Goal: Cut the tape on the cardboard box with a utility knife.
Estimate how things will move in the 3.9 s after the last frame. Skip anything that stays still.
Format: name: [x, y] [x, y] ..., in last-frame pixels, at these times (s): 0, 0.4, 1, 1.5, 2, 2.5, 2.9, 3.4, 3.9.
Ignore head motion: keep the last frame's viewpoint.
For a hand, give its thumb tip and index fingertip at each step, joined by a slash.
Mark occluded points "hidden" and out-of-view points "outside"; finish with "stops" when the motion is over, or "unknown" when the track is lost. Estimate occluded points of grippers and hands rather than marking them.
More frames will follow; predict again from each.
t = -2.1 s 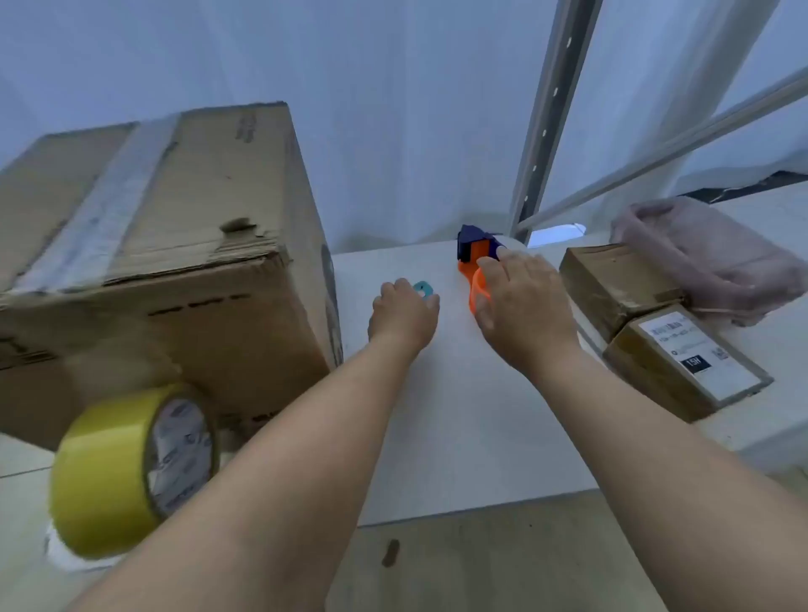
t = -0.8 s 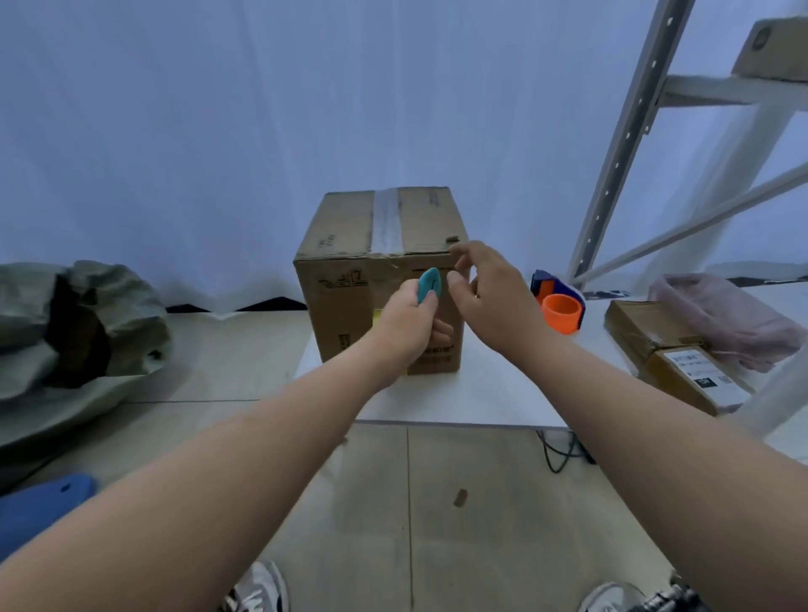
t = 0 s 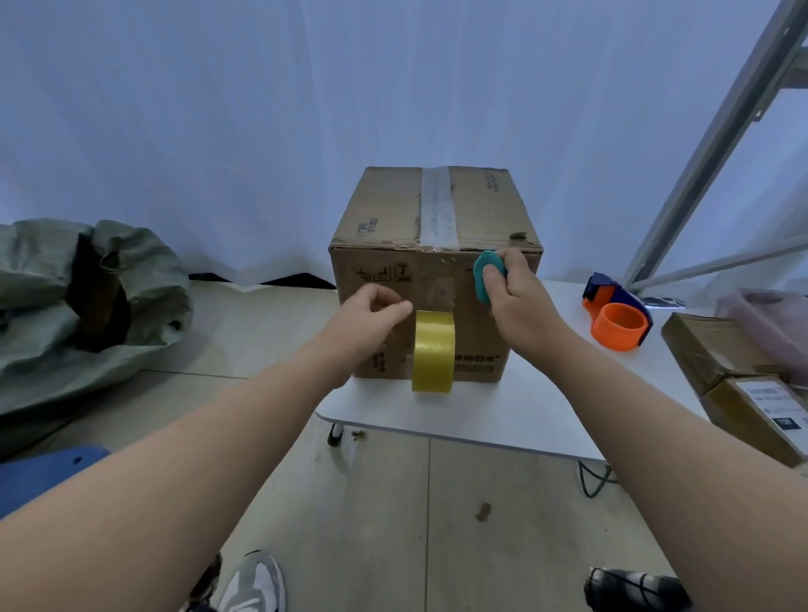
small teal utility knife: [487, 274] [469, 292] [453, 290] [450, 290] [444, 293] [444, 286] [440, 297] [435, 309] [426, 309]
yellow tape roll: [433, 351] [434, 351] [436, 352] [439, 352] [435, 352] [434, 363] [435, 369] stops
left hand: [410, 301]/[405, 300] [425, 303]/[424, 306] [439, 306]/[430, 308] [424, 297]/[426, 302] [428, 303]/[424, 303] [433, 308]/[424, 313] [417, 314]/[423, 318] stops
right hand: [486, 262]/[480, 258] [466, 295]/[459, 275] [448, 293]/[448, 287] [444, 291]/[442, 283] [438, 294]/[443, 289] [438, 289]/[440, 283] [435, 300]/[438, 293] [432, 312]/[438, 303] [432, 314]/[430, 303]

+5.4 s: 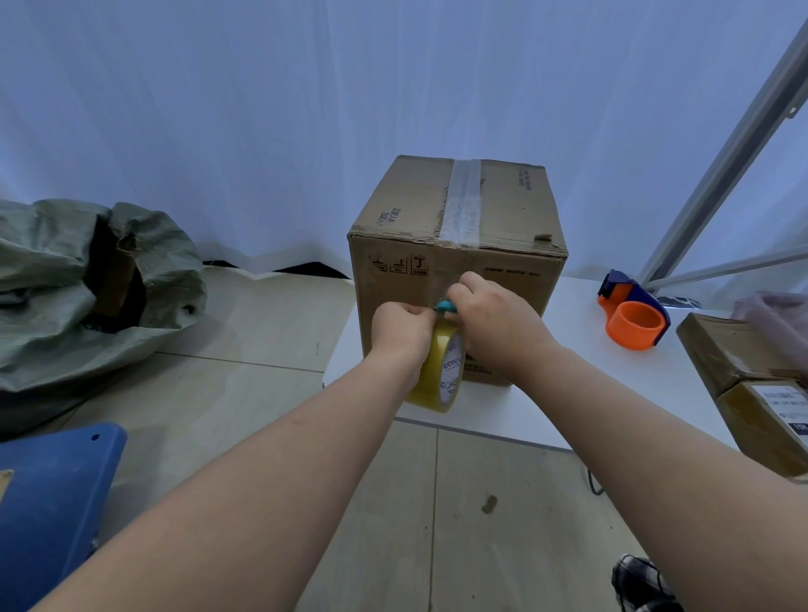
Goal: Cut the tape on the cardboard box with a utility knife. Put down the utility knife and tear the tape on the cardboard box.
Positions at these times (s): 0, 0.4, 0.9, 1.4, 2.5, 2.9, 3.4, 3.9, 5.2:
small teal utility knife: [446, 307] [445, 307] [459, 310] [480, 309] [466, 308] [462, 312] [452, 316] [488, 324] [632, 402]
yellow tape roll: [439, 368] [436, 366] [439, 371] [458, 375] [461, 379] [459, 379] [461, 377] [443, 407] [587, 352]
left hand: [434, 304]/[436, 311] [434, 304]/[436, 310] [436, 306]/[440, 314] [460, 322]/[447, 322] [454, 319]/[446, 324] [452, 318]/[452, 323] [450, 317]/[454, 322] [439, 346]/[442, 353] [578, 383]/[599, 387]
right hand: [455, 326]/[450, 305] [454, 321]/[448, 303] [460, 317]/[459, 304] [470, 317]/[469, 306] [463, 309]/[465, 300] [462, 314]/[462, 303] [461, 315]/[457, 308] [485, 324]/[489, 317] [629, 399]/[639, 395]

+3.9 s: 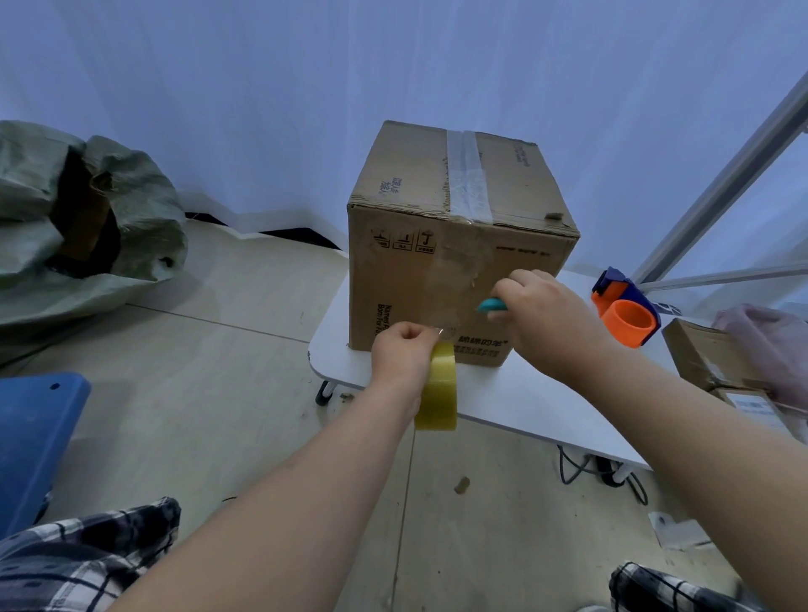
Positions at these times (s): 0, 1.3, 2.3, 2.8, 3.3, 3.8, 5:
small teal utility knife: [492, 305] [617, 398] [612, 400] [612, 400] [612, 400] [612, 400] hidden
yellow tape roll: [438, 386] [575, 345] [613, 366] [590, 346] stops
left hand: [438, 323]/[441, 330] [567, 375]/[586, 381] [612, 368]/[623, 342] [442, 289]/[435, 270] [423, 281]/[427, 280] [437, 274]/[440, 280] [450, 276]/[450, 278]
right hand: [489, 305]/[494, 298] [614, 395]/[624, 392] [645, 367]/[646, 352] [496, 296]/[494, 290] [468, 300]/[464, 286] [474, 291]/[471, 288] [466, 251]/[469, 215]

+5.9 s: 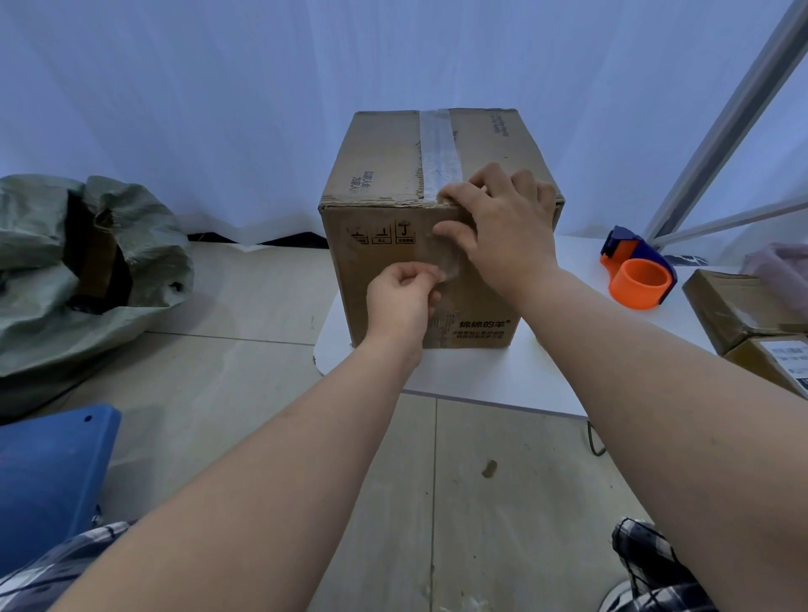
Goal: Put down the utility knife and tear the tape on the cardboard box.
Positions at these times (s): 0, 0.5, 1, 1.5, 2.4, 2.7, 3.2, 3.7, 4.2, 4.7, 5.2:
large taped cardboard box: [437, 221] [437, 221] [437, 221] [437, 221] [437, 221] [437, 221] [440, 216] [440, 218] [446, 219] [427, 207] [419, 192]
left hand: [434, 270]/[435, 266] [429, 264]/[430, 265] [415, 226]/[402, 207] [439, 247]/[419, 188] [431, 263]/[421, 192] [441, 230]/[422, 194] [458, 246]/[428, 169] [456, 215]/[447, 191] [453, 250]/[438, 192] [411, 263]/[411, 180] [429, 202]/[416, 143]
right hand: [436, 217]/[445, 192] [434, 226]/[452, 196] [433, 250]/[449, 197] [454, 234]/[474, 187] [448, 250]/[476, 194] [445, 263]/[474, 197] [453, 258]/[470, 173] [460, 241]/[469, 176] [472, 239]/[475, 182] [461, 226]/[466, 175] [484, 205]/[475, 150]

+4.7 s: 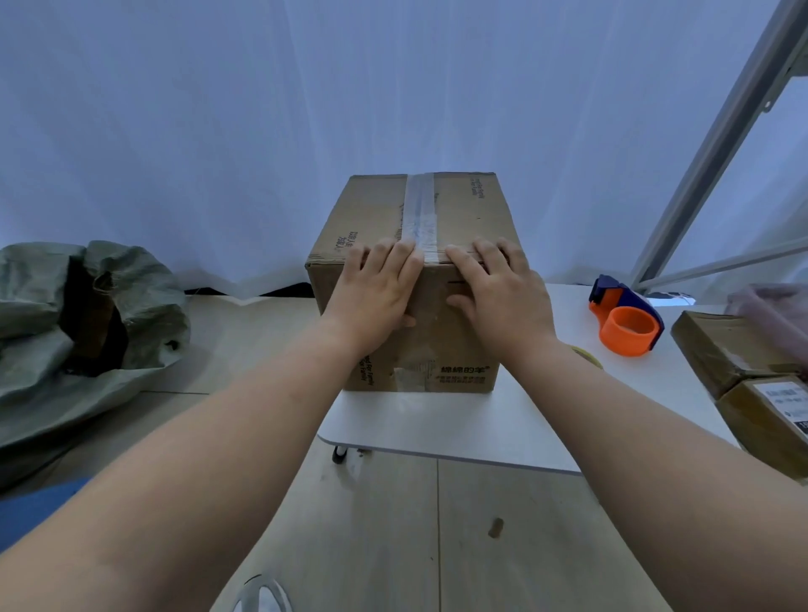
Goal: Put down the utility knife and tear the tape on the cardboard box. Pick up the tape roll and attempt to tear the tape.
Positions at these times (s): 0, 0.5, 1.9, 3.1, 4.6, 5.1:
yellow tape roll: [587, 358] [587, 358] [624, 381] [646, 407] [610, 418] [622, 426]
large taped cardboard box: [419, 273] [411, 259] [400, 262] stops
left hand: [406, 327]/[403, 251] [421, 272]/[406, 218] [588, 386]/[579, 378] [591, 351]/[582, 343] [559, 330]/[562, 327] [548, 339]/[569, 339]
right hand: [452, 293]/[455, 246] [473, 273]/[462, 223] [601, 395]/[602, 368] [613, 317]/[609, 321] [589, 302]/[606, 312] [592, 307]/[611, 320]

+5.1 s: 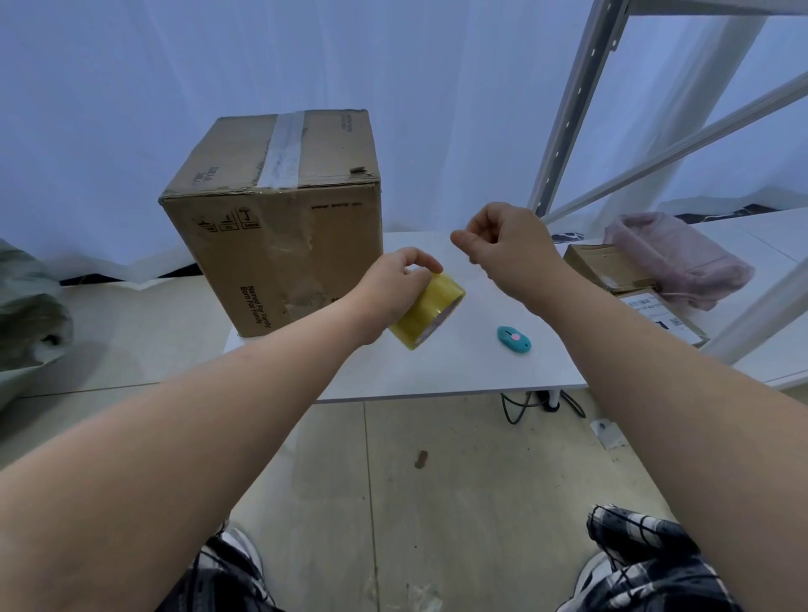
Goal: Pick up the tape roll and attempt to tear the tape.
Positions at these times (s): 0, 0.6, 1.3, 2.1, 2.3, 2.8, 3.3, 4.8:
yellow tape roll: [428, 309] [429, 308] [421, 304] [426, 285] [426, 288] [435, 266] [426, 269] [434, 283]
left hand: [423, 269]/[442, 267] [443, 273]/[447, 263] [436, 262]/[441, 258] [430, 251]/[438, 242] [438, 249]/[440, 238] [454, 248]/[440, 224] [441, 241]/[435, 224] [451, 258]/[423, 264]
right hand: [452, 231]/[467, 240] [479, 256]/[490, 238] [462, 273]/[460, 271] [449, 247]/[454, 241] [459, 240]/[457, 244] [472, 222]/[467, 230] [479, 207]/[475, 216] [455, 272]/[457, 269]

